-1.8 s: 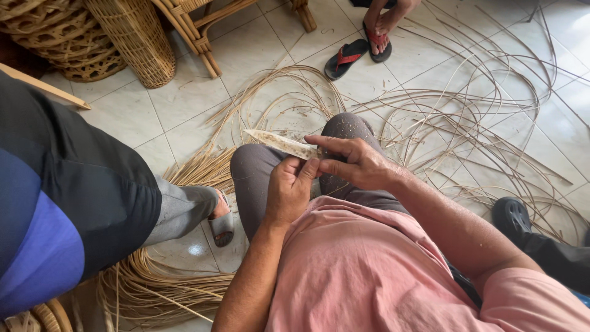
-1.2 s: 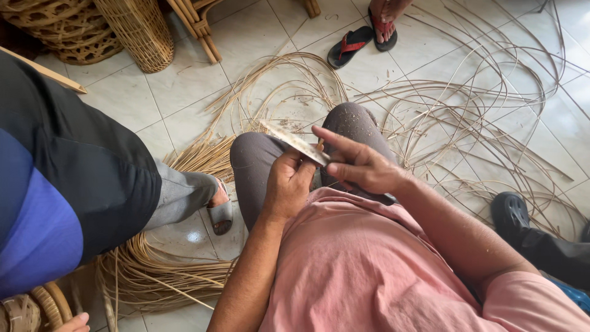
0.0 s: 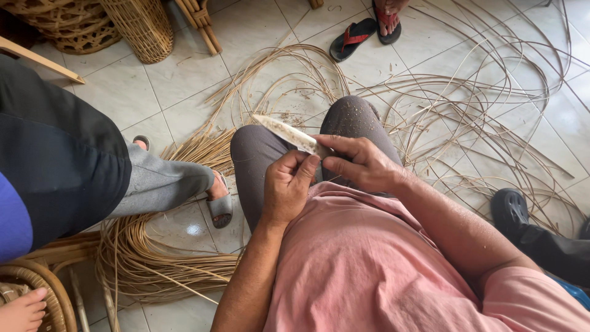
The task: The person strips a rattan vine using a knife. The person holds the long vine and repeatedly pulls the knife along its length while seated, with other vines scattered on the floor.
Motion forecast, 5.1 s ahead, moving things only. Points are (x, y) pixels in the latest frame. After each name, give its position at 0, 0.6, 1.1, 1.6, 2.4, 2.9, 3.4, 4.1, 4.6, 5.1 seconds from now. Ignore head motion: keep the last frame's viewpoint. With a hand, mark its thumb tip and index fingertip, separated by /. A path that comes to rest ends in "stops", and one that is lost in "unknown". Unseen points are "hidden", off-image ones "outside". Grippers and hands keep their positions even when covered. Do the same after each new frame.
knife with black handle: (321, 149) (317, 151) (320, 157) (388, 123) (367, 132) (397, 84) (340, 185) (409, 90) (375, 154) (432, 95)
long rattan vine: (318, 157) (320, 152) (321, 147) (309, 149) (323, 149) (325, 142) (339, 107) (310, 168) (355, 124) (260, 157)
left hand: (313, 156)/(316, 169) (315, 154)/(314, 166) (317, 154)/(320, 154) (304, 161)/(308, 161) (301, 187)/(302, 173) (268, 220)/(273, 224) (294, 189)/(298, 197) (257, 232)/(265, 243) (303, 193)/(309, 192) (223, 235)/(229, 243)
right hand: (327, 162)/(314, 140) (326, 162)/(314, 140) (325, 166)/(310, 136) (373, 108)/(362, 93) (359, 107)/(353, 107) (401, 71)/(376, 64) (323, 176)/(305, 167) (412, 77)/(389, 68) (364, 127)/(352, 123) (431, 71)/(416, 76)

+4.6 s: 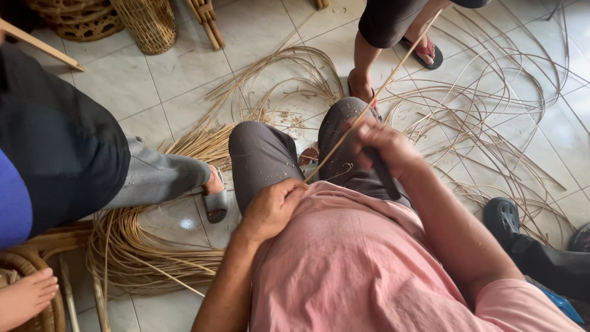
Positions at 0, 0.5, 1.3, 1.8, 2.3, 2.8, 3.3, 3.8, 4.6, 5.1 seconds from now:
knife with black handle: (373, 155) (433, 100) (440, 109) (456, 108) (410, 141) (391, 181) (356, 165) (412, 210) hidden hidden
long rattan vine: (355, 124) (260, 152) (324, 181) (354, 177) (342, 166) (367, 129) (363, 146) (366, 132) (384, 162) (384, 158)
left hand: (300, 190)/(306, 190) (218, 228)/(224, 236) unknown
right hand: (365, 128)/(352, 123) (433, 77)/(418, 81) (444, 89)/(430, 95) (461, 86)/(448, 94) (406, 124)/(387, 132) (389, 156)/(366, 186) (378, 138)/(334, 170) (386, 138)/(332, 135) (410, 116)/(406, 116) (496, 75)/(465, 67)

